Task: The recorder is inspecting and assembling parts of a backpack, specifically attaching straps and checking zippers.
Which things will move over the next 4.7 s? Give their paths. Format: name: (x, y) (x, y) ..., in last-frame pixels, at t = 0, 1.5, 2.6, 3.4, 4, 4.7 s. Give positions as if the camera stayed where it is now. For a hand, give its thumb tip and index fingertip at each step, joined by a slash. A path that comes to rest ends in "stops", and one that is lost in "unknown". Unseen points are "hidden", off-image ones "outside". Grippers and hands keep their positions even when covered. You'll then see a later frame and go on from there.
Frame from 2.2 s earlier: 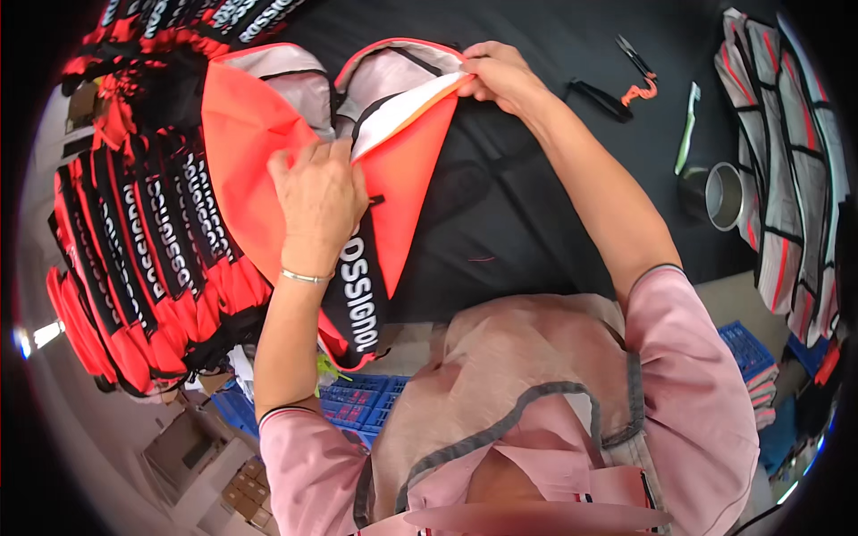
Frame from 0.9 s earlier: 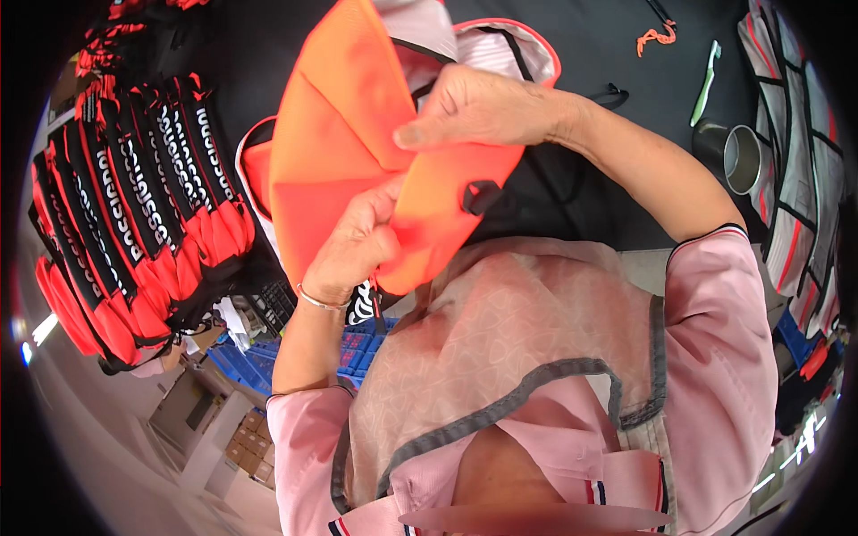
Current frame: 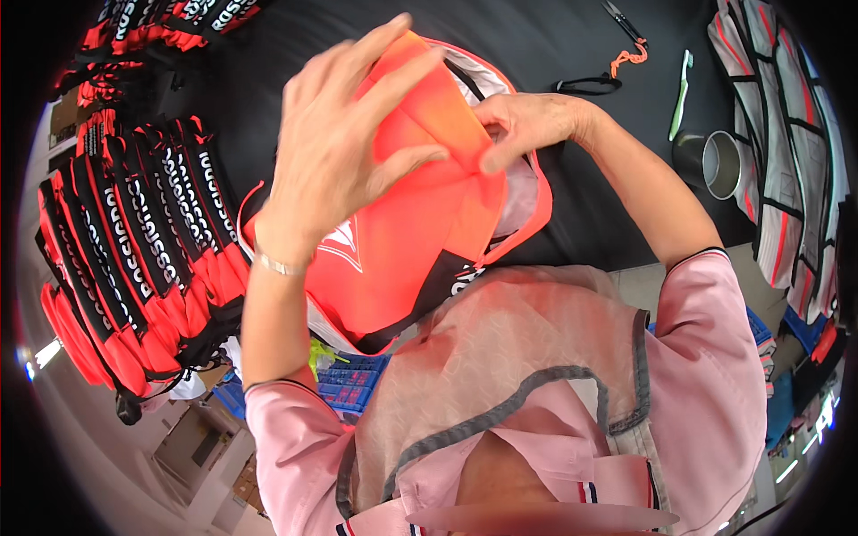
neon orange and black backpack: (399, 208) (422, 190) (418, 173) (405, 193) (387, 218) (382, 207)
left hand: (428, 125)/(414, 51) (375, 122)/(352, 96) (393, 87)/(356, 62) (384, 182)/(366, 168) (367, 142)/(359, 77) (302, 118)/(346, 144)
right hand: (466, 163)/(456, 151) (542, 171)/(510, 179) (553, 154)/(520, 166) (427, 92)/(437, 91) (393, 156)/(411, 147) (430, 105)/(451, 123)

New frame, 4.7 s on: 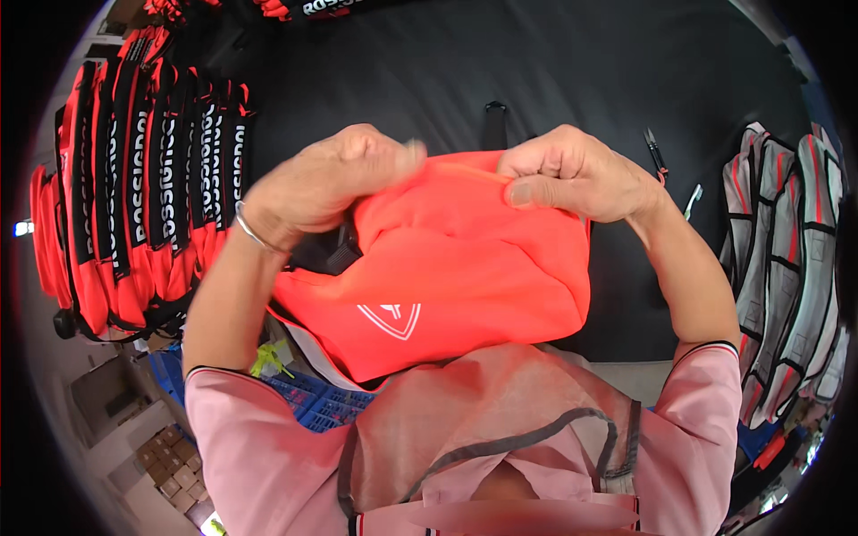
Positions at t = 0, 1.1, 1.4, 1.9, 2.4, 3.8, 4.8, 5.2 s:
neon orange and black backpack: (442, 261) (421, 314) (428, 304) (383, 261) (439, 183) (364, 269) (248, 238) (337, 265)
left hand: (411, 160)/(431, 197) (387, 334)/(407, 274) (421, 320)/(441, 249) (333, 57)/(353, 86) (315, 207)/(311, 184) (281, 214)/(238, 232) (104, 206)/(90, 224) (331, 313)/(285, 242)
right hand: (508, 194)/(514, 212) (386, 190)/(446, 212) (394, 159)/(448, 182) (379, 179)/(395, 133) outside (355, 223)/(361, 231) unknown

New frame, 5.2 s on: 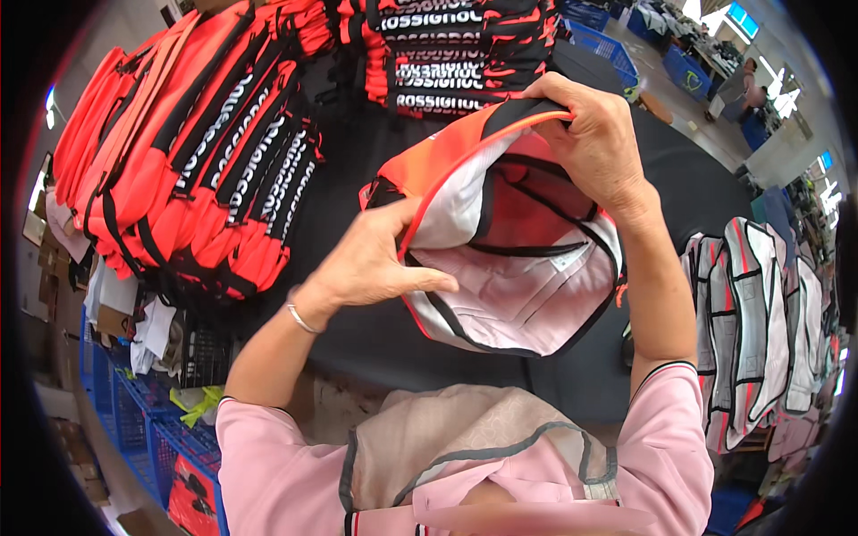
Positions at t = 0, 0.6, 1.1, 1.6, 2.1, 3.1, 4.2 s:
neon orange and black backpack: (496, 228) (446, 269) (443, 250) (443, 243) (462, 243) (404, 193) (404, 236)
left hand: (460, 270)/(455, 214) (431, 348)/(436, 298) (379, 163)/(387, 161) (369, 158)/(379, 170) (405, 157)/(429, 111) (193, 153)/(176, 185) (230, 269)/(217, 309)
right hand: (531, 123)/(530, 100) (495, 299)/(469, 266) (500, 150)/(492, 126) (474, 148)/(465, 114) (489, 141)/(499, 148) (521, 115)/(525, 88) (519, 133)/(538, 110)

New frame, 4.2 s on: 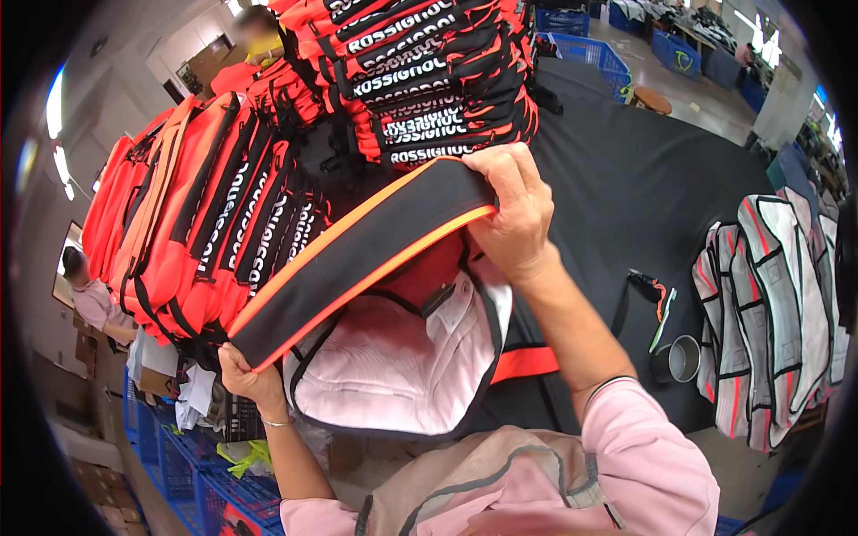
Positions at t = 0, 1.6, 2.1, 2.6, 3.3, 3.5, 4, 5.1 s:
neon orange and black backpack: (389, 295) (433, 306) (411, 305) (435, 339) (456, 319) (466, 316) (477, 323) (466, 323)
left hand: (254, 333)/(245, 367) (316, 185)/(318, 196) (360, 323)/(345, 306) (407, 388)/(391, 386) (503, 244)/(517, 228) (503, 268)/(512, 258) (514, 302)/(499, 313) (509, 270)/(509, 272)
right hand: (476, 178)/(482, 154) (551, 181)/(551, 184) (472, 316)/(464, 333) (512, 398)/(519, 391) (530, 263)/(530, 250) (534, 279)/(535, 261) (522, 315)/(517, 312) (523, 308)/(524, 310)

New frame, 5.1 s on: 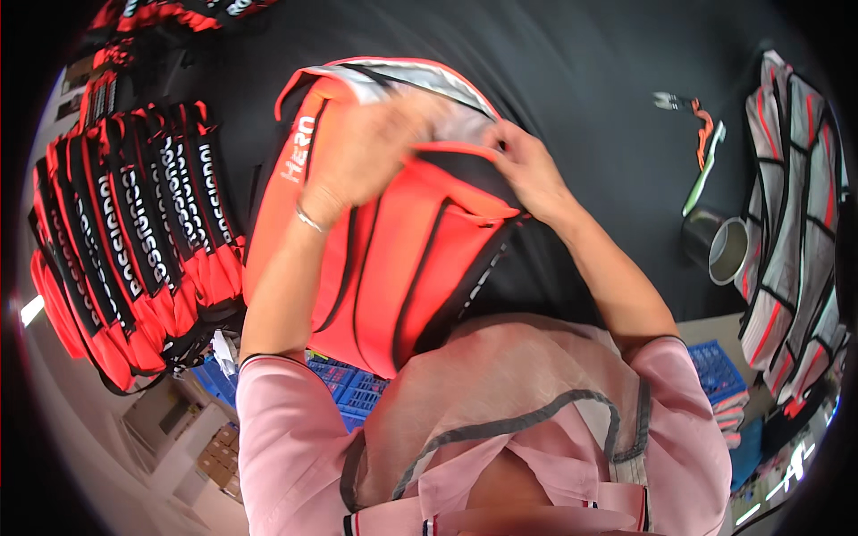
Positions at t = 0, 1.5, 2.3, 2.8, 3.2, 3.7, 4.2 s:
neon orange and black backpack: (389, 214) (395, 235) (407, 254) (405, 252) (413, 228) (383, 215) (331, 182)
left hand: (428, 117)/(436, 109) (359, 171)/(372, 154) (383, 254)/(398, 196) (394, 225)/(385, 211) (296, 201)/(312, 130) (233, 113)/(252, 93) (169, 110)/(180, 104)
right hand: (480, 153)/(482, 153) (416, 156)/(384, 132) (352, 110)/(427, 149) (335, 106)/(395, 119) (377, 93)/(387, 114) (429, 140)/(398, 162) outside

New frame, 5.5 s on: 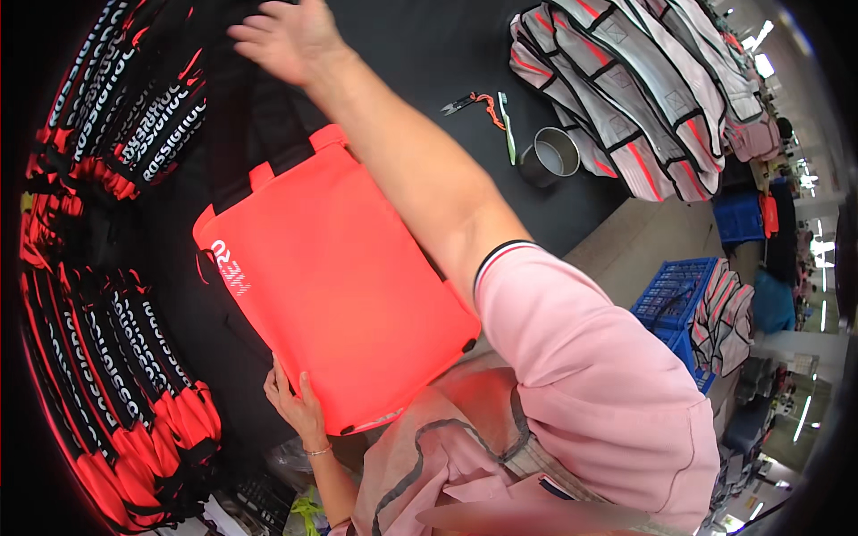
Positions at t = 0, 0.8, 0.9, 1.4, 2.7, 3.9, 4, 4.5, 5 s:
neon orange and black backpack: (338, 281) (328, 280) (328, 280) (332, 281) (323, 268) (326, 267) (327, 269) (320, 263) (312, 267)
black thread snips with orange cord: (459, 103) (402, 99) (355, 106) (314, 142) (316, 141) (318, 141) (321, 135) (284, 145) (280, 172)
left hand: (303, 376)/(274, 357) (284, 316)/(254, 292) (290, 223)/(262, 191) (337, 223)/(320, 213) (295, 195)/(294, 190) (300, 209)/(301, 213) (305, 205)/(305, 210) (287, 217)/(294, 223) (262, 212)/(268, 210)
right hand: outside/(256, 6) (413, 110)/(415, 106) (364, 111)/(369, 107) (311, 168)/(331, 153) (314, 166)/(335, 150) (316, 168)/(336, 154) (315, 157)/(330, 143) (293, 170)/(297, 141) (296, 176)/(283, 160)

